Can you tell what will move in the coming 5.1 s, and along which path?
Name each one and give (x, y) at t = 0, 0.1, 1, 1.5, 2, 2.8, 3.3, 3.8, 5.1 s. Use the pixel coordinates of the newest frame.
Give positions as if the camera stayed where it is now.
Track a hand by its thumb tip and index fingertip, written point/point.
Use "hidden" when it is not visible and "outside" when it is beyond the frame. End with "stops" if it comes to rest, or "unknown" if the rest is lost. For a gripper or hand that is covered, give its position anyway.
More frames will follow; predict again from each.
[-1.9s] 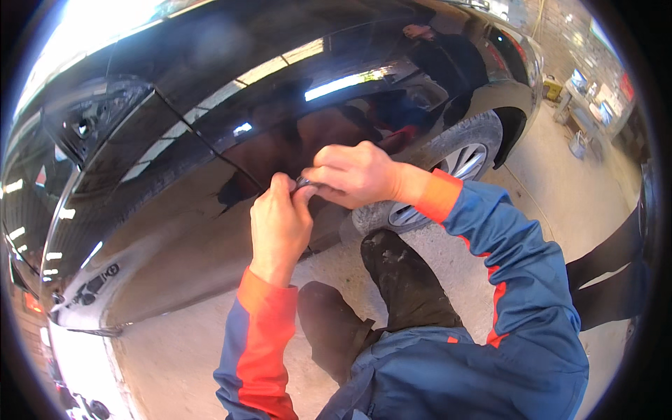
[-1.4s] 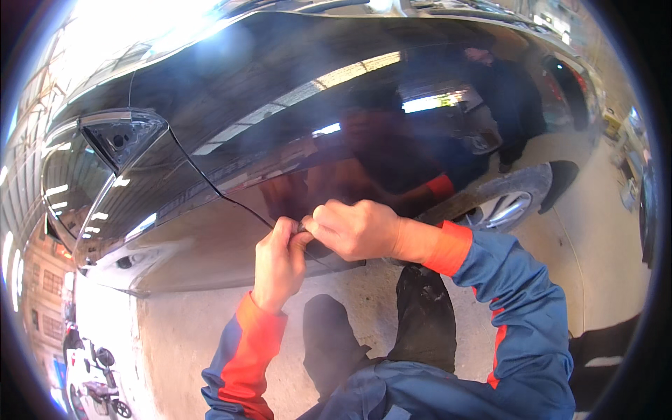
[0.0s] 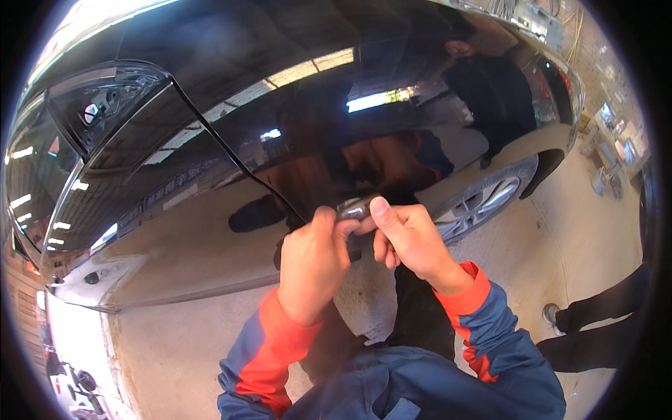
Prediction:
left hand: (350, 220)/(335, 227) (351, 222)/(336, 227) (346, 234)/(340, 236) (343, 225)/(337, 233) (339, 223)/(331, 237) (334, 284)/(337, 301) (349, 224)/(344, 205) (347, 213)/(344, 201) (349, 294)/(351, 291)
right hand: (377, 199)/(360, 233) (375, 194)/(359, 234) (366, 212)/(350, 227) (362, 209)/(352, 241) (361, 211)/(352, 242) (305, 258)/(331, 255) (367, 271)/(391, 283) (380, 283)/(400, 292) (365, 212)/(362, 201)

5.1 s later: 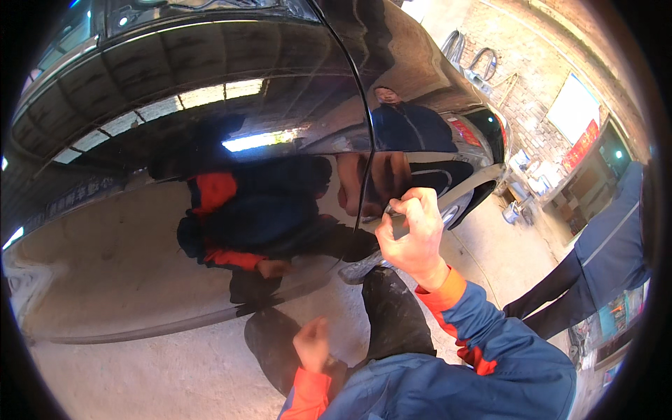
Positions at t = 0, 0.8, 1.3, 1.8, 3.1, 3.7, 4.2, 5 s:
small gold glue tube: hidden (341, 354) (384, 293) (379, 285) (382, 284) (379, 287) (384, 286) (377, 285)
left hand: (324, 321)/(323, 318) (335, 311)/(332, 310) (382, 234)/(369, 231) (374, 220)/(364, 228) (372, 217)/(368, 229) (367, 207)/(370, 230) (370, 210)/(373, 229) (372, 217)/(369, 229)
right hand: (388, 220)/(395, 207) (408, 220)/(405, 211) (391, 223)/(399, 214) (387, 223)/(397, 207) (395, 220)/(400, 205) (391, 222)/(400, 205) (394, 221)/(402, 204) (398, 221)/(398, 206)

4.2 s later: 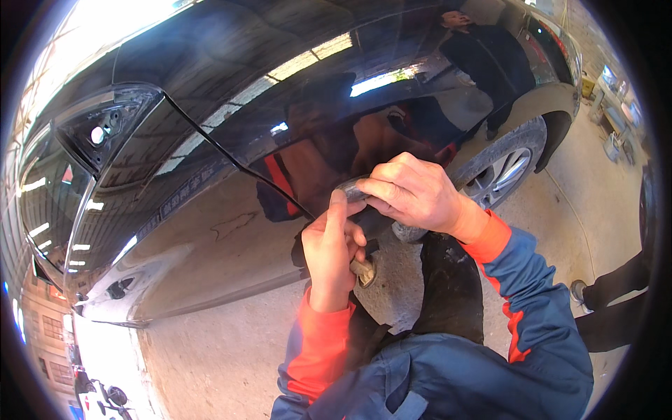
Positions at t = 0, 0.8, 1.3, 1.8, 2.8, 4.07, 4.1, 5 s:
oval smoky side marker lens: (354, 191) (352, 191) (365, 199) (411, 236) (397, 290) (392, 296) stops
left hand: (336, 192)/(361, 206) (352, 195)/(361, 204) (347, 216)/(324, 198) (336, 199)/(332, 188) (348, 196)/(353, 205) (340, 202)/(346, 204) (340, 202)/(346, 203) (345, 194)/(351, 204)
right hand: (377, 197)/(364, 182) (380, 197)/(365, 183) (378, 202)/(364, 195) (418, 246)/(426, 237) (400, 295)/(399, 288) (393, 299)/(392, 293) stops

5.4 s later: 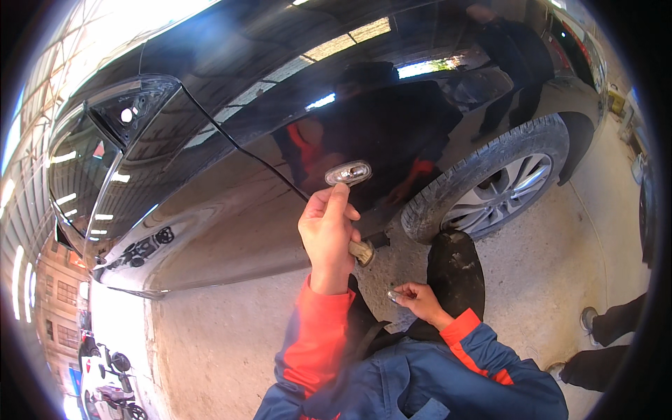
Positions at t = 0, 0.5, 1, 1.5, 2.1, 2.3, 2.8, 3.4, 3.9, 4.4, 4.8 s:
small gold glue tube: (361, 252) (367, 248) (367, 245) (370, 241) (363, 252) (366, 248) (375, 238) (356, 251) (360, 241) (354, 233) (361, 239)
left hand: (339, 183)/(344, 191) (335, 187)/(340, 191) (332, 187)/(337, 191) (334, 187)/(338, 192) (335, 185)/(343, 191) (334, 185)/(339, 191) (322, 187)/(329, 187) (330, 182)/(338, 192) (325, 184)/(329, 190) (306, 181)/(312, 187) (344, 204)/(326, 202)

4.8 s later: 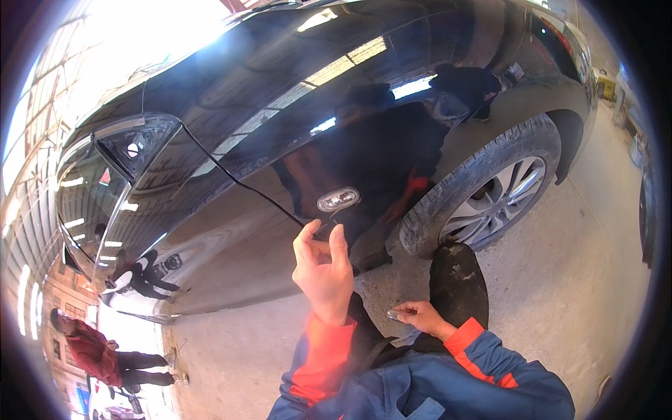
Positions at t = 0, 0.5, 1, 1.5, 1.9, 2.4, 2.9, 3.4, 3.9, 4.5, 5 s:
oval smoky side marker lens: (395, 314) (393, 315) (391, 315) (390, 317) (389, 318) (392, 315) (438, 276) (462, 244) (411, 302) (406, 309) (413, 320)
small gold glue tube: (356, 259) (365, 266) (375, 274) (355, 260) (356, 252) (363, 299) (375, 352) (385, 348) (398, 342) (398, 351) hidden
left hand: (338, 227)/(321, 226) (348, 216)/(342, 221) (371, 205)/(369, 209) (337, 189)/(341, 198) (336, 185)/(337, 193) (344, 239)/(343, 252) (393, 315)/(393, 320) (409, 331)/(409, 329) (414, 308)/(414, 284) (401, 300)/(413, 305) (410, 310)/(414, 320)
right hand: (396, 317)/(393, 311) (395, 318)/(391, 312) (394, 319)/(390, 313) (393, 320)/(388, 314) (392, 321)/(387, 315) (395, 316)/(390, 310) (444, 280)/(437, 273) (464, 253)/(472, 251) (418, 311)/(419, 307) (417, 315)/(413, 313) (414, 309)/(427, 323)

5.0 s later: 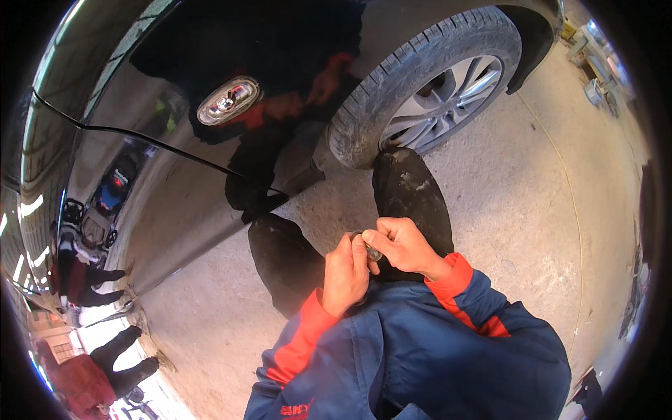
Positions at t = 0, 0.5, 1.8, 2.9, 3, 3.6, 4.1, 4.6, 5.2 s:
oval smoky side marker lens: (368, 247) (356, 243) (360, 235) (367, 242) (366, 236) (366, 242) (359, 240) stops
left hand: (361, 236)/(368, 246) (345, 232)/(354, 243) (360, 236)/(363, 235) (366, 243)/(365, 246) (363, 237)/(365, 238) (361, 241)/(364, 241) (357, 239)/(361, 240) (357, 242)/(361, 244) (361, 245)/(365, 248)
right hand: (366, 234)/(385, 248) (364, 244)/(363, 244) (367, 229)/(363, 231) (368, 234)/(372, 237) (368, 229)/(371, 234) (369, 233)/(374, 237) (367, 235)/(375, 238) (363, 237)/(376, 240) (361, 238)/(351, 234)

